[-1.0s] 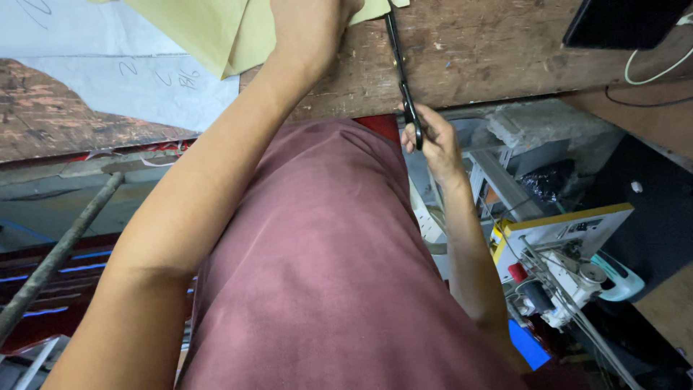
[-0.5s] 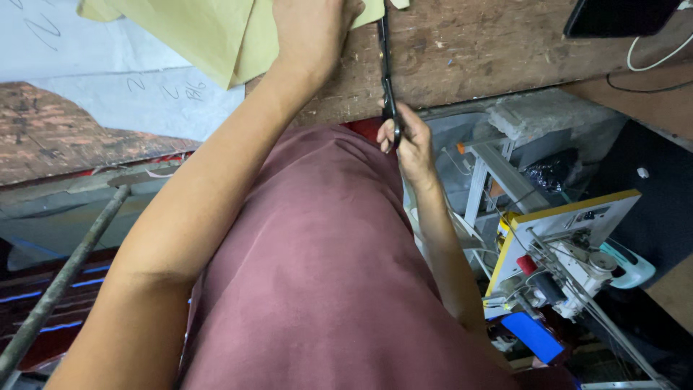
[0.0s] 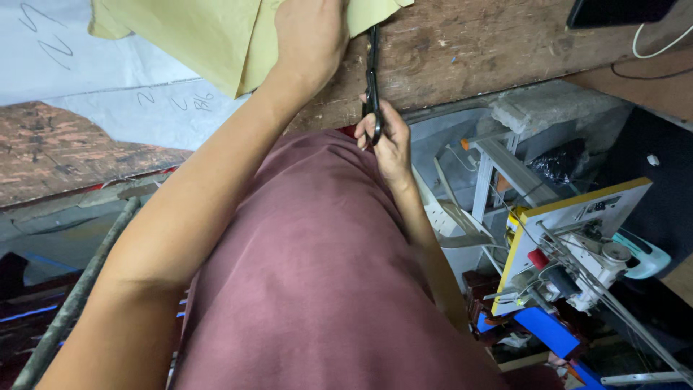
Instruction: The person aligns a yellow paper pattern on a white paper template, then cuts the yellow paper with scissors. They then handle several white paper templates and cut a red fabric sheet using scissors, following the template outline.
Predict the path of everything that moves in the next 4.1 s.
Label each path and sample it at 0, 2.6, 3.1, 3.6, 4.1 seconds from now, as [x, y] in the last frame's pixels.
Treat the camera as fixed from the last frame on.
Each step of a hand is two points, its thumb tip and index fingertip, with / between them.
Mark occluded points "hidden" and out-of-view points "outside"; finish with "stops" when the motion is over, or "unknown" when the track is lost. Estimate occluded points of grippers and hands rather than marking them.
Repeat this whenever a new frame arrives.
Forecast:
black tailor scissors: [372, 85] [447, 85] [452, 73] [461, 34] [439, 17]
yellow sleeve-shaped paper pattern: [222, 38] [234, 48] [235, 45] [235, 41] [230, 22]
left hand: [336, 9]/[340, 2] [356, 15]/[343, 12] unknown
right hand: [370, 115]/[364, 95] [460, 121]/[450, 99] [456, 113]/[448, 95] [451, 68]/[470, 36] [411, 41]/outside

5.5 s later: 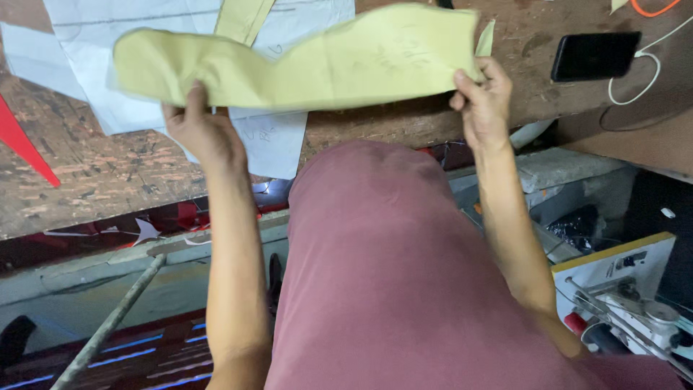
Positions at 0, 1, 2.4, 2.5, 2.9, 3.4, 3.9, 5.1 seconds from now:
yellow sleeve-shaped paper pattern: [298, 67] [292, 88] [286, 87] [284, 87] [273, 85] outside outside outside
left hand: [198, 83]/[170, 68] [289, 121]/[272, 88] [227, 115]/[196, 94] [273, 105]/[241, 77] [296, 99]/[255, 81] outside outside [420, 89]/[422, 63]
right hand: [457, 71]/[461, 65] [356, 119]/[364, 58] [464, 76]/[478, 50] [464, 78]/[475, 54] [489, 64]/[497, 43] [483, 25]/outside [481, 33]/[479, 32] outside

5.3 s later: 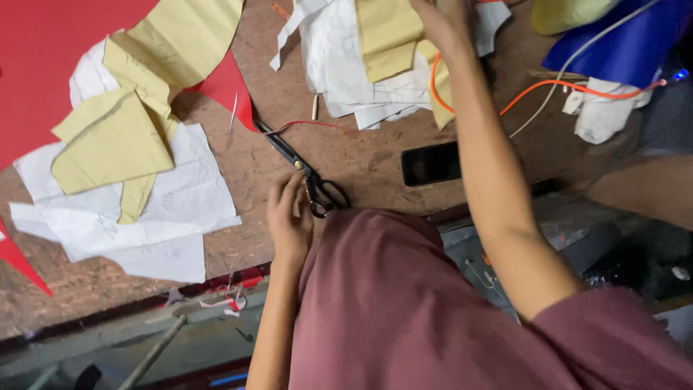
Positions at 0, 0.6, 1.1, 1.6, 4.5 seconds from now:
yellow sleeve-shaped paper pattern: [112, 146] [112, 146] [112, 146] [112, 146] outside
bunch of folded yellow paper offcuts: [398, 35] [314, 167] [249, 151] [224, 203] hidden
long wide yellow paper pattern: [179, 46] [179, 46] [179, 46] [179, 46] outside
rounded white paper piece: [90, 74] [90, 74] hidden hidden [9, 16]
left hand: [300, 194]/[300, 172] [214, 157]/[249, 112] [237, 179]/[215, 151] [230, 220]/[191, 192] [53, 13]/outside
right hand: outside [294, 213]/[271, 197] [316, 156]/[310, 120] [267, 185]/[253, 176] [170, 7]/outside

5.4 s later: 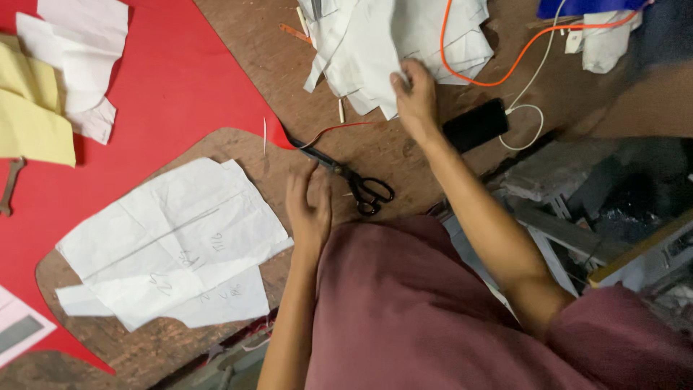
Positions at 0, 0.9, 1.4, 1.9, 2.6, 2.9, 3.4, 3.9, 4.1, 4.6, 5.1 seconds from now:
long tapered white paper template: [379, 49] [379, 183] [369, 191] [345, 192] [437, 191] stops
white paper strip template: hidden hidden hidden hidden [380, 39] [478, 92] [422, 324] [284, 219] [265, 210] [285, 205] [285, 205]
broad white paper template marked 29 BIG: hidden hidden hidden hidden hidden hidden hidden hidden hidden [394, 83] [387, 144]
left hand: [331, 181]/[317, 158] [238, 152]/[184, 139] [178, 207]/[130, 202] [168, 205]/[131, 210] [291, 191]/[270, 177] [346, 162]/[291, 132] [234, 184]/[229, 177] [175, 231]/[170, 232] [188, 236]/[167, 245] [181, 267]/[140, 276] [332, 167]/[302, 151]
right hand: [390, 72]/[395, 68] [461, 169]/[451, 168] [478, 148]/[466, 147] [447, 139]/[445, 130] [365, 37]/[356, 26] [319, 135]/[320, 127] [329, 171]/[298, 148] [357, 176]/[347, 172] [358, 178]/[351, 170] [389, 69]/[399, 39] [333, 150]/[335, 145]

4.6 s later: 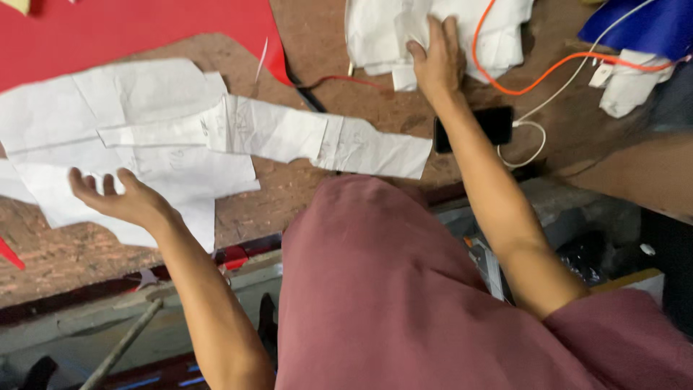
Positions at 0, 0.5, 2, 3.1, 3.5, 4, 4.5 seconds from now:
broad white paper template marked 29 BIG: [412, 30] [381, 66] [274, 140] [230, 133] stops
curved white paper template: hidden hidden hidden [485, 54] [464, 134] [401, 131] [326, 156]
left hand: [122, 177]/[70, 171] [317, 120]/[290, 93] [191, 162]/[154, 142] [270, 127]/[257, 98] [398, 125]/[392, 38] [387, 122]/[389, 57] [275, 165]/[278, 133]
right hand: [410, 41]/[431, 12] [323, 102]/[327, 97] [368, 79]/[378, 42] [478, 65]/[494, 42] [426, 104]/[436, 93] [401, 94]/[409, 77] [444, 90]/[433, 72]

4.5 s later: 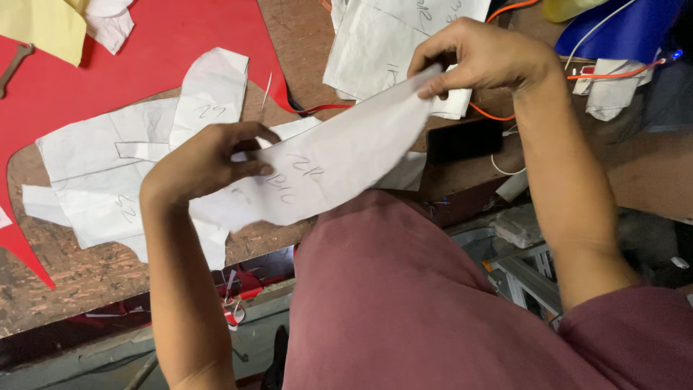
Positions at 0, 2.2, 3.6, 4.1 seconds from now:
broad white paper template marked 29 BIG: [211, 108] [211, 108] [211, 108] [182, 159]
large white paper template marked 2R BIG S: [390, 38] [209, 144] [294, 173] [285, 179]
right hand: [421, 98]/[411, 84] [320, 131]/[317, 120] [378, 130]/[377, 121] [352, 170]/[353, 120]

